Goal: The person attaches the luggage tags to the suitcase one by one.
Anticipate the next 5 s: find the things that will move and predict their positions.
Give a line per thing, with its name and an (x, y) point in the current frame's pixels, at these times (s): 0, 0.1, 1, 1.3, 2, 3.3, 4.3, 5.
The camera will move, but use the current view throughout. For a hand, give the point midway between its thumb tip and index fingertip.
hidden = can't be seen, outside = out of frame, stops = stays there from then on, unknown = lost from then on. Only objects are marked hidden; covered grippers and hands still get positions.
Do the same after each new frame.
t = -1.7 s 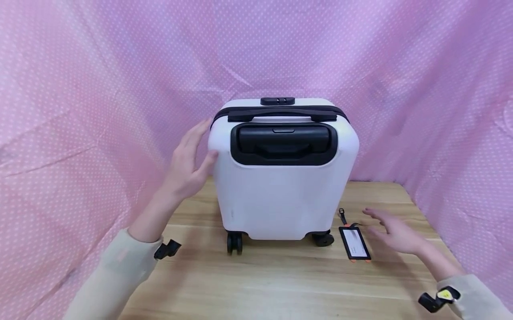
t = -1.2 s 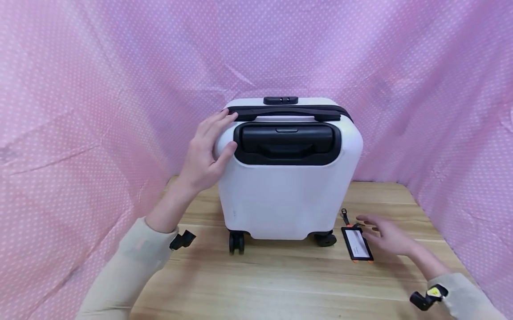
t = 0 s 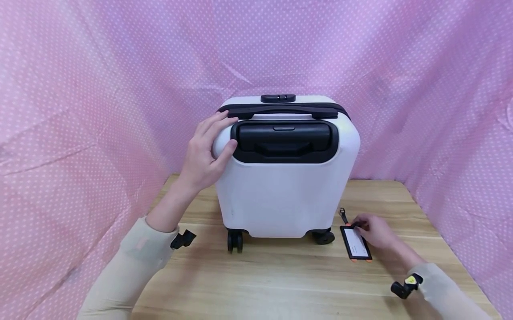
orange luggage tag with black strap: (356, 242) (356, 242) (367, 217) (380, 199) (400, 162) (334, 180) (313, 195) (313, 211)
left hand: (233, 129) (233, 129) (233, 129) (232, 128) (233, 130) (325, 163) (303, 146) (299, 130)
right hand: (353, 229) (356, 230) (372, 203) (385, 183) (411, 138) (344, 155) (325, 182) (331, 191)

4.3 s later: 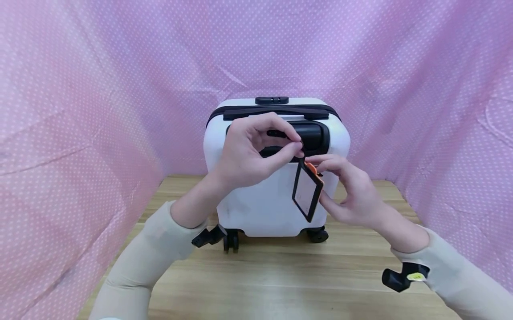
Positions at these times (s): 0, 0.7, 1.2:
orange luggage tag with black strap: (307, 190) (307, 205) (349, 163)
left hand: (296, 144) (293, 129) (246, 101)
right hand: (318, 179) (323, 186) (356, 136)

